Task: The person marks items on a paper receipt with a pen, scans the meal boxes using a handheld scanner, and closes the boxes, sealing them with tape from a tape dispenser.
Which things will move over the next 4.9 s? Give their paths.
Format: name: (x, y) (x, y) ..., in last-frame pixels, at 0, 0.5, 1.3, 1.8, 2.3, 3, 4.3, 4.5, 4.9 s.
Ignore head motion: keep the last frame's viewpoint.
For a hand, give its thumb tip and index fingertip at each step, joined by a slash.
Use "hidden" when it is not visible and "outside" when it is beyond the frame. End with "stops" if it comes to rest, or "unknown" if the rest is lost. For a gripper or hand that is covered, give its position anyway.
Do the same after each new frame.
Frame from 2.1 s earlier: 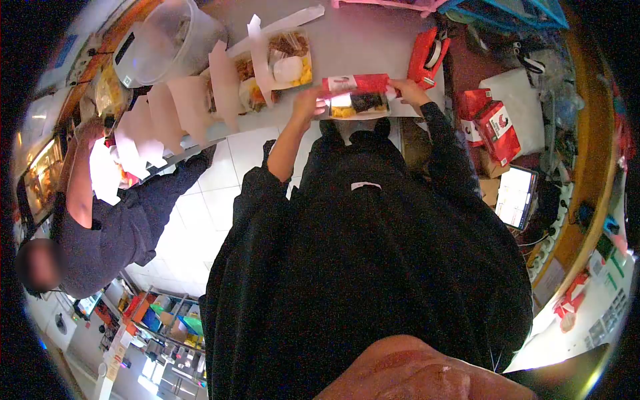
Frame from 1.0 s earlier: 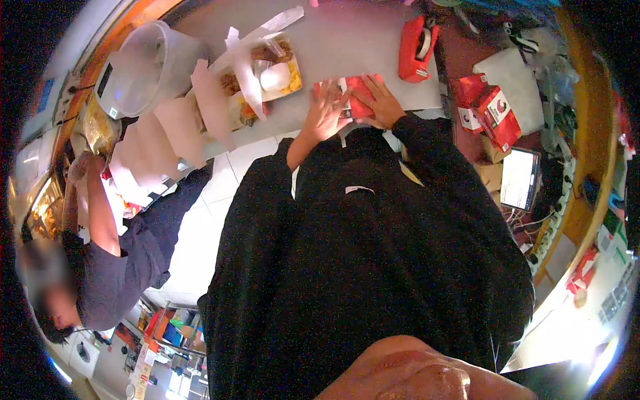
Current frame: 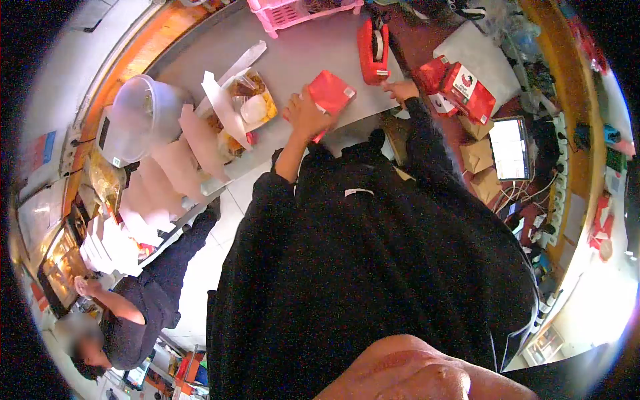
red cardboard meal box: (325, 100) (338, 74) (454, 99) (480, 92) (489, 92) stops
red cardboard meal box: (249, 102) (249, 102) (249, 102) (249, 102) (254, 99) (303, 93) (309, 101) (305, 102) (308, 108)
left hand: (336, 117)/(306, 84) (362, 98)/(318, 64) (490, 111)/(483, 101) (485, 115)/(504, 78) (274, 120)/(258, 128) (258, 93)/(233, 91) (296, 112)/(284, 92) (302, 124)/(309, 100) (309, 135)/(312, 109)
right hand: (381, 82)/(385, 87) (392, 77)/(387, 78) (493, 101)/(483, 108) (511, 133)/(511, 126) (340, 50)/(335, 39) (333, 55)/(344, 41) (325, 94)/(323, 72) (323, 114)/(302, 86) (323, 126)/(310, 102)

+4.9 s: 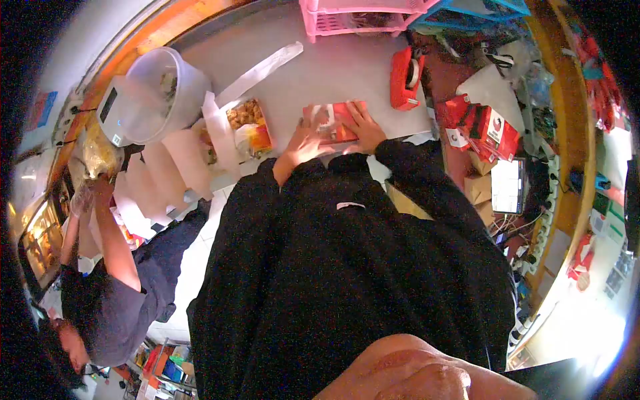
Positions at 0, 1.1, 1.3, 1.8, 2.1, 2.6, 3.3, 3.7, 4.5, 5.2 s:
red cardboard meal box: (335, 122) (337, 109) (349, 92) (485, 138) (512, 134) (508, 128) stops
red cardboard meal box: (247, 129) (247, 129) (247, 129) (247, 129) (247, 129) (247, 129) (324, 115) (322, 116) (323, 120) (322, 123)
left hand: (332, 149)/(341, 125) (343, 129)/(322, 93) (352, 121)/(325, 83) (501, 165)/(505, 122) (506, 152)/(527, 119) (282, 142)/(272, 146) (300, 133)/(282, 123) (291, 113)/(276, 103) (299, 121)/(299, 119) (320, 145)/(334, 132)
right hand: (346, 142)/(339, 117) (387, 121)/(386, 125) (357, 119)/(364, 125) (483, 152)/(477, 155) (463, 188)/(455, 184) (425, 176)/(418, 171) (346, 97)/(349, 97) (343, 101)/(344, 82) (338, 106)/(342, 102) (341, 136)/(319, 123)

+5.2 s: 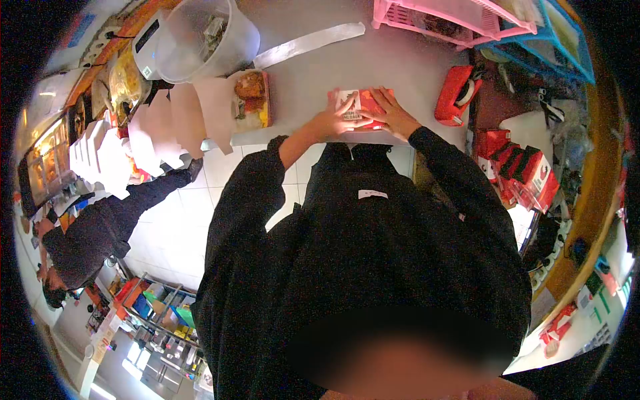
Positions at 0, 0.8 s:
left hand: (354, 132)/(371, 123) (367, 127)/(367, 86)
right hand: (377, 130)/(359, 110) (464, 111)/(461, 112)

